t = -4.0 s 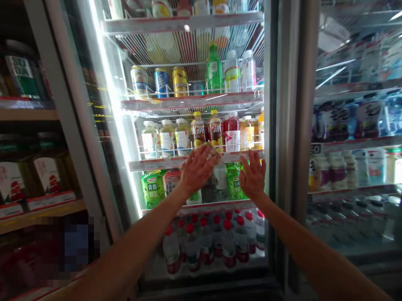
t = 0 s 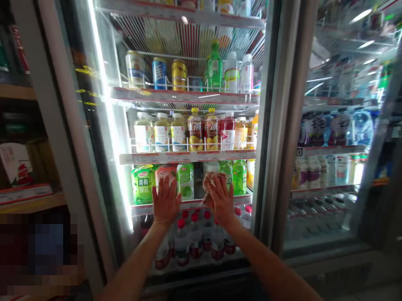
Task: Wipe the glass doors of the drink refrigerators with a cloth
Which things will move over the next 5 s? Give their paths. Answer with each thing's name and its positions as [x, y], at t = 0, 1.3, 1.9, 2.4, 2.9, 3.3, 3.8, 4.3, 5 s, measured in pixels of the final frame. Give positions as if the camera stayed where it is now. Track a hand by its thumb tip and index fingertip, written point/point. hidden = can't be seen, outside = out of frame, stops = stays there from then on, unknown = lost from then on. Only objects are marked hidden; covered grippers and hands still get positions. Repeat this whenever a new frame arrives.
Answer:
brownish cleaning cloth: [214, 184] [242, 185] [226, 178] [243, 153] [218, 161] [225, 156] [250, 134] [252, 120] [206, 131]
left hand: [179, 193]/[175, 180] [181, 194]/[177, 180] [182, 196]/[177, 181] [182, 196]/[177, 181] [178, 194]/[175, 180] [175, 192]/[175, 178] [177, 156]/[168, 139] [176, 156]/[168, 139] [174, 156]/[167, 140]
right hand: [215, 194]/[213, 181] [236, 195]/[239, 180] [219, 185]/[222, 169] [234, 164]/[237, 148] [222, 165]/[217, 153] [228, 159]/[223, 147] [236, 141]/[237, 128] [238, 127]/[240, 113] [210, 137]/[203, 127]

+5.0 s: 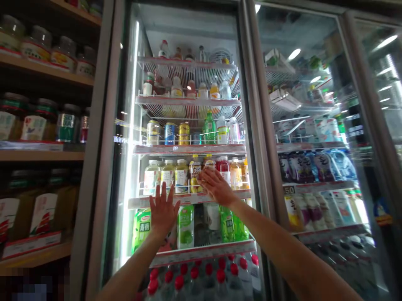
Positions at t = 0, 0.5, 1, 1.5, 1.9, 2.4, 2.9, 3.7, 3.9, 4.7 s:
brownish cleaning cloth: [205, 177] [199, 175] [211, 166] [191, 169] [179, 179] [205, 185] [225, 180] [233, 217] [241, 214] [229, 243]
left hand: [178, 200]/[174, 185] [173, 197]/[169, 184] [161, 190]/[152, 176] [163, 192]/[152, 176] [163, 195]/[153, 178] [162, 196]/[152, 180] [167, 199]/[155, 185] [176, 224]/[167, 207] [179, 235]/[172, 217] [183, 242]/[176, 222]
right hand: [208, 182]/[202, 174] [203, 181]/[196, 174] [210, 173]/[204, 164] [190, 176]/[184, 166] [183, 185]/[175, 178] [208, 189]/[202, 180] [226, 186]/[219, 178] [233, 223]/[227, 212] [239, 222]/[233, 211] [231, 245]/[224, 233]

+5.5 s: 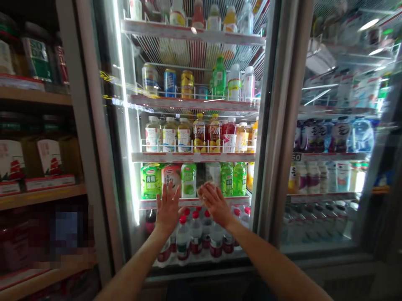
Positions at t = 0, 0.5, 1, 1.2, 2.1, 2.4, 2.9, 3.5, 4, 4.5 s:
brownish cleaning cloth: [206, 192] [204, 200] [198, 202] [203, 176] [227, 175] [234, 182] [253, 171] [220, 181] [202, 187] [182, 184]
left hand: [183, 203]/[179, 187] [183, 205]/[180, 188] [181, 207]/[180, 190] [181, 207]/[179, 189] [183, 207]/[179, 190] [183, 206]/[179, 190] [184, 206]/[179, 190] [184, 207]/[179, 190] [176, 207]/[177, 190] [158, 198]/[153, 183]
right hand: [207, 198]/[200, 190] [204, 205]/[196, 198] [198, 208]/[190, 202] [201, 192]/[193, 183] [223, 189]/[219, 178] [232, 190]/[227, 180] [246, 181]/[247, 168] [220, 188]/[215, 179] [203, 192]/[193, 184] [185, 190]/[174, 183]

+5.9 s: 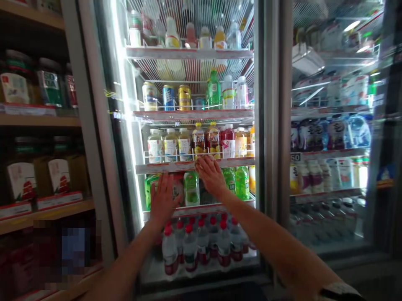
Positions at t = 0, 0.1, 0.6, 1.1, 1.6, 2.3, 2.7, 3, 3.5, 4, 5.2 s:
brownish cleaning cloth: [203, 164] [206, 176] [221, 189] [240, 186] [257, 175] [201, 185] [179, 182] [168, 165] [159, 179] [183, 180] [254, 172]
left hand: [180, 193]/[173, 177] [186, 191]/[180, 175] [194, 192]/[189, 175] [203, 196]/[201, 180] [198, 193]/[195, 177] [177, 197]/[170, 181] [154, 203]/[146, 188] [140, 205]/[130, 191] [141, 199]/[133, 182] [160, 189]/[153, 173] [201, 180]/[197, 163]
right hand: [202, 181]/[195, 171] [205, 187]/[197, 178] [222, 192]/[214, 184] [238, 187]/[233, 178] [250, 179]/[252, 167] [203, 189]/[194, 180] [181, 190]/[171, 182] [170, 181]/[160, 172] [161, 189]/[149, 182] [186, 184]/[175, 179] [250, 172]/[251, 160]

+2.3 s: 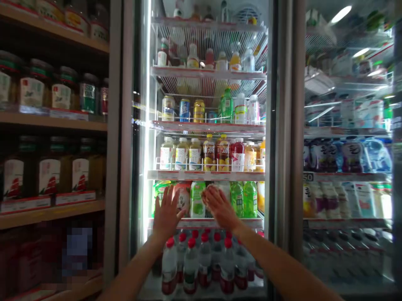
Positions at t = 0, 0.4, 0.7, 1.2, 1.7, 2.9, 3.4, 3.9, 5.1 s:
brownish cleaning cloth: [209, 196] [187, 191] [179, 172] [169, 186] [192, 189] [265, 188] [248, 171] [225, 164] [173, 164]
left hand: [183, 206]/[178, 189] [161, 210]/[155, 193] [147, 210]/[139, 195] [149, 204]/[144, 187] [168, 195]/[163, 179] [209, 190]/[206, 173] [205, 190]/[203, 174] [183, 188]/[176, 172] [148, 197]/[137, 182]
right hand: [211, 200]/[202, 190] [189, 199]/[180, 190] [178, 189]/[170, 179] [169, 196]/[159, 188] [194, 194]/[184, 187] [260, 188]/[262, 175] [242, 179]/[242, 167] [218, 176]/[215, 165] [173, 181]/[164, 171]

